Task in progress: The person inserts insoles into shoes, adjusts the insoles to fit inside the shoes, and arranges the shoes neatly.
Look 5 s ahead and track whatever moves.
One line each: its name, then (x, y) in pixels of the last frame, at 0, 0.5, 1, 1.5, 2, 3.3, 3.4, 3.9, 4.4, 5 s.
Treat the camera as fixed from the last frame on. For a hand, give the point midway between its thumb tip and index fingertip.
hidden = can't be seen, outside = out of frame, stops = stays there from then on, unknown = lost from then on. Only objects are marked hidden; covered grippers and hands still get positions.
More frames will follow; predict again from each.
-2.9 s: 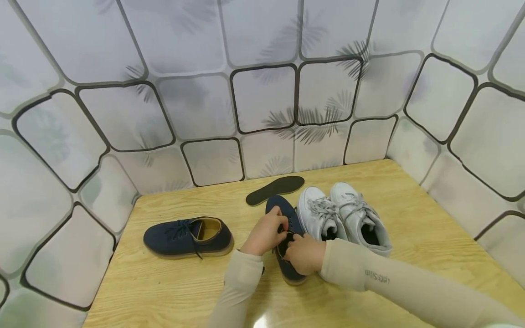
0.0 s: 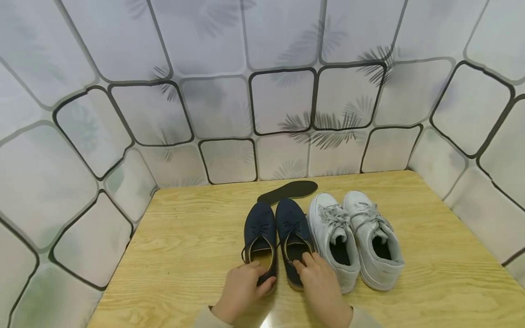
black insole: (289, 191) (289, 191) (289, 191) (289, 191) (288, 192) (282, 169) (281, 168) (287, 174) (313, 170) (324, 186)
left hand: (269, 280) (270, 279) (250, 203) (261, 199) (261, 201) (260, 198) (262, 200) (279, 216) (262, 217) (254, 236)
right hand: (297, 266) (297, 266) (297, 267) (264, 278) (260, 277) (265, 262) (278, 246) (298, 199) (304, 204) (317, 216)

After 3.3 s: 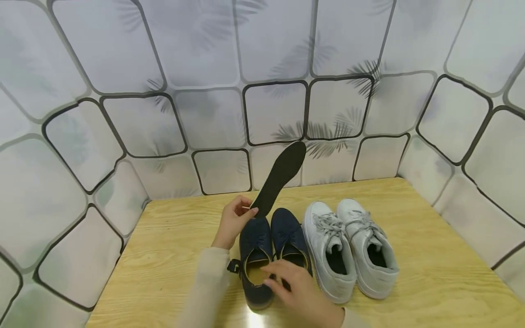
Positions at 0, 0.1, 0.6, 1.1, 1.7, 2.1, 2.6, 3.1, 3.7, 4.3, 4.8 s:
black insole: (279, 178) (278, 176) (284, 182) (310, 178) (322, 194) (313, 202) (313, 251) (305, 235) (313, 255) (304, 304) (271, 302)
left hand: (256, 207) (258, 209) (277, 225) (259, 227) (250, 246) (253, 209) (274, 224) (278, 222) (264, 241) (258, 249) (259, 250)
right hand: (264, 273) (276, 255) (295, 207) (301, 212) (314, 223) (316, 233) (331, 261) (297, 230) (297, 227) (281, 280) (262, 279)

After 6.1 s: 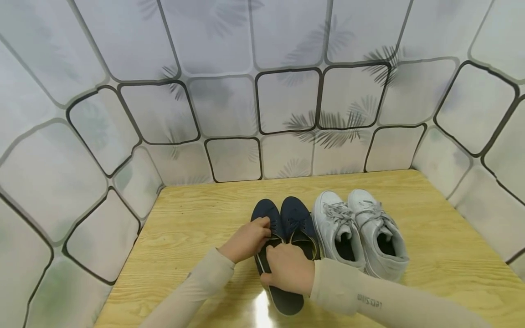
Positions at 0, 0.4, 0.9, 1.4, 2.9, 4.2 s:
black insole: (283, 291) (276, 285) (267, 257) (263, 250) hidden (267, 243)

